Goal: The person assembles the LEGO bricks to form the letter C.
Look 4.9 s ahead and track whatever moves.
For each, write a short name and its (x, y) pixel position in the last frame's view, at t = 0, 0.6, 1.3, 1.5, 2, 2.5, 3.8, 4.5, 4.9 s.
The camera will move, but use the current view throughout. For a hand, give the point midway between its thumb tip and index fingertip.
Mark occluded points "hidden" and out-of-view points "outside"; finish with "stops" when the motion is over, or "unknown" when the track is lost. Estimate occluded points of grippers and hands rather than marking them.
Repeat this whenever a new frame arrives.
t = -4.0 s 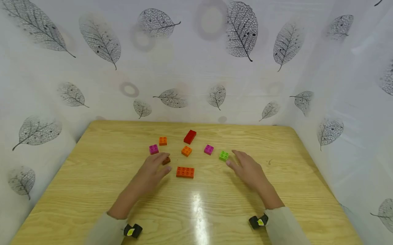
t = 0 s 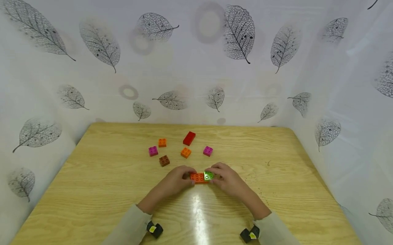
brown square LEGO brick: (164, 161) (164, 161) (164, 161) (164, 161) (164, 161) (164, 161) (167, 161) (184, 171) (188, 174)
left hand: (196, 178) (196, 178) (196, 178) (196, 178) (189, 171) (172, 158) (168, 161) (185, 170) (189, 173)

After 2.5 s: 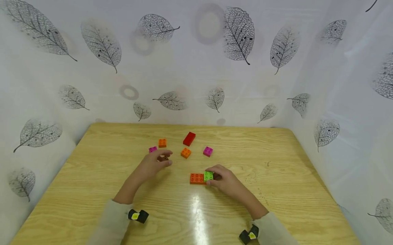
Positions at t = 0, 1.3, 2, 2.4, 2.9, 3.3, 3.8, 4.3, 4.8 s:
brown square LEGO brick: (164, 159) (167, 161) (184, 171) (188, 174) (190, 176) stops
left hand: (172, 158) (168, 161) (185, 170) (189, 173) (192, 175) stops

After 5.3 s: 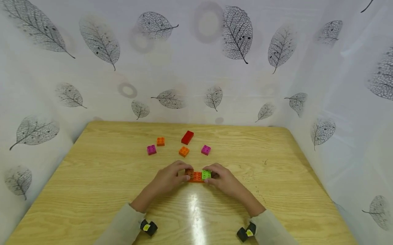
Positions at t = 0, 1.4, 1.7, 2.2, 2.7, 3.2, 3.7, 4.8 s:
orange square LEGO brick: (184, 151) (184, 151) (184, 151) (184, 151) (184, 151) (184, 152) (185, 156) (188, 170)
left hand: (192, 174) (191, 174) (189, 167) (183, 150) (185, 151) (185, 152) (186, 156) (190, 171)

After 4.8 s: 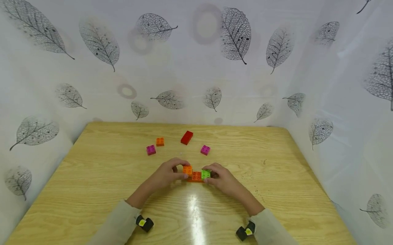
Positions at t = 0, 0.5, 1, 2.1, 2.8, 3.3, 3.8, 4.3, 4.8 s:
left hand: (189, 171) (190, 171) (189, 171) (190, 172) (190, 172) (190, 172) (180, 162) (159, 149) (154, 147)

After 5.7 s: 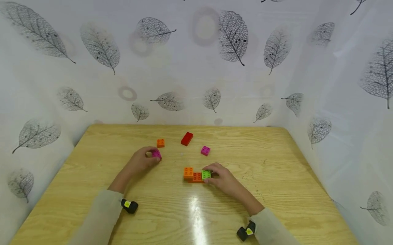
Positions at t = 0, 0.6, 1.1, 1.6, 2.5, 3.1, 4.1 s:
magenta square LEGO brick: (157, 155) (171, 159) (183, 166) (187, 168) stops
left hand: (158, 155) (173, 160) (185, 167) (190, 170) stops

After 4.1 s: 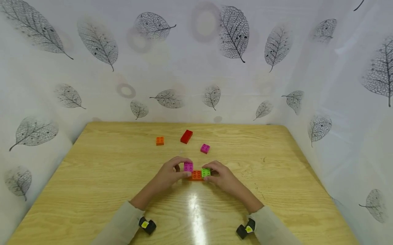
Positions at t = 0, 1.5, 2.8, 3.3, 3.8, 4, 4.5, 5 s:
orange square LEGO brick: (160, 141) (160, 141) (160, 140) (160, 140) (160, 143) (162, 144) (169, 152) (181, 159)
left hand: (191, 168) (182, 157) (162, 139) (161, 140) (162, 142) (164, 144) (171, 152) (183, 159)

